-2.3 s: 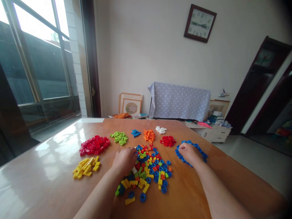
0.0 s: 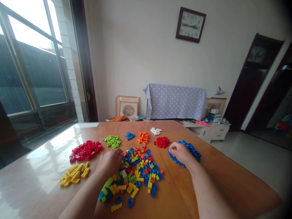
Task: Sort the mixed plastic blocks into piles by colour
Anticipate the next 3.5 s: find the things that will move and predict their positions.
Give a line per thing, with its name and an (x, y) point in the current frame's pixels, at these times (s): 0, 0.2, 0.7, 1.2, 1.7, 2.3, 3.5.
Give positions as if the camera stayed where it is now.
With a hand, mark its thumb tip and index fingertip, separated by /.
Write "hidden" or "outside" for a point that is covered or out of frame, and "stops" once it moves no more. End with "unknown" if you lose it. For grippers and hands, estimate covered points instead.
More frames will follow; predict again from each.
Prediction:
blue ring block: (170, 151) (177, 148) hidden hidden hidden hidden hidden
left hand: (123, 155)/(123, 153) (123, 155)/(123, 154) (123, 155)/(123, 154) (115, 153)/(117, 152) (117, 159)/(119, 154) (120, 162)/(125, 161) (124, 160)/(126, 158)
right hand: (171, 151)/(171, 151) (178, 149)/(177, 150) (179, 150)/(177, 152) (164, 152)/(161, 151) (155, 159)/(153, 161) stops

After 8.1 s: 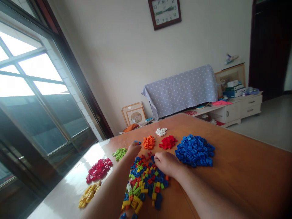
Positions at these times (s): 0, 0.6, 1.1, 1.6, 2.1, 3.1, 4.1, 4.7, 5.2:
left hand: (142, 147)/(139, 146) (116, 172)/(116, 169) (127, 169)/(127, 168) unknown
right hand: (157, 160)/(157, 162) (157, 161)/(158, 165) (158, 161)/(160, 166) (157, 161)/(159, 166) (157, 160)/(157, 164) (157, 160)/(157, 162) (160, 160)/(158, 163) (160, 163)/(159, 166) (159, 164)/(160, 168)

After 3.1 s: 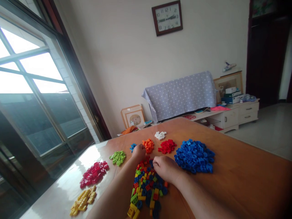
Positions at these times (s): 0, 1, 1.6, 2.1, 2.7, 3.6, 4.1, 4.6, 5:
lime green block: hidden hidden hidden hidden (115, 184) (113, 166) (114, 159) hidden hidden
lime green block: hidden hidden hidden hidden hidden hidden hidden (120, 180) (116, 170)
left hand: (144, 151)/(145, 152) (130, 160)/(130, 159) (114, 187)/(117, 182) (115, 189)/(119, 186) (113, 181)/(116, 181) (114, 170)/(115, 167) (115, 164)/(115, 159) (119, 183)/(121, 179) (117, 172)/(117, 172)
right hand: (156, 164)/(156, 167) (159, 165)/(157, 168) (159, 168)/(158, 171) stops

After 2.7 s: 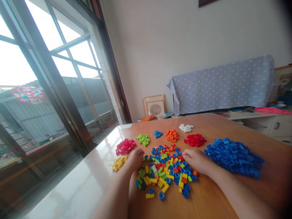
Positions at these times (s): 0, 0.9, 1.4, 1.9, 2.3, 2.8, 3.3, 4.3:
lime green block: (143, 158) (141, 143) (141, 139) hidden hidden hidden hidden hidden
lime green block: hidden hidden hidden (148, 156) (144, 147) (142, 139) hidden hidden
left hand: (142, 155)/(144, 156) (142, 147)/(142, 145) (142, 143)/(142, 139) (148, 158)/(148, 155) (145, 149)/(144, 149) (141, 142)/(142, 141) (142, 144)/(143, 144) (152, 152)/(152, 152)
right hand: (185, 156)/(185, 160) (184, 156)/(185, 160) (184, 154)/(184, 158) (185, 155)/(185, 159) (184, 155)/(185, 159) (184, 155)/(184, 158) (187, 155)/(185, 158) (191, 161)/(189, 161)

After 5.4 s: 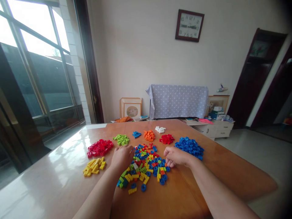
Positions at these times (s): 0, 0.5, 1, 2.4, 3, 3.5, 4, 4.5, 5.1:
blue ring block: (166, 165) (165, 162) (169, 161) (186, 149) hidden hidden hidden hidden hidden
blue ring block: (168, 169) (168, 169) (168, 169) (168, 169) (166, 168) (169, 164) (176, 153) (185, 147) hidden
right hand: (168, 159)/(166, 156) (165, 161)/(164, 160) (174, 161)/(172, 161) (186, 150)/(184, 148) (169, 171)/(169, 168) (172, 161)/(171, 162) (177, 155)/(176, 153) (186, 148)/(185, 144) (169, 161)/(166, 161)

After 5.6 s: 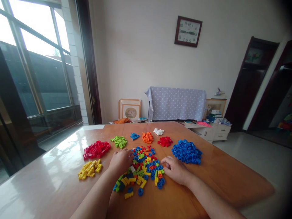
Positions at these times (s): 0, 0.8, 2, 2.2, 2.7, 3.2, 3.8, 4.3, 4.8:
small orange piece: hidden (166, 159) (149, 137) hidden hidden hidden hidden hidden hidden
small blue block: hidden hidden hidden hidden (157, 164) (158, 164) (168, 152) (184, 146) hidden
right hand: (167, 169)/(163, 165) (166, 161)/(165, 160) (149, 134)/(151, 131) (150, 135)/(151, 133) (160, 152)/(159, 151) (160, 166)/(161, 166) (169, 152)/(170, 153) (183, 146)/(183, 146) (165, 153)/(165, 156)

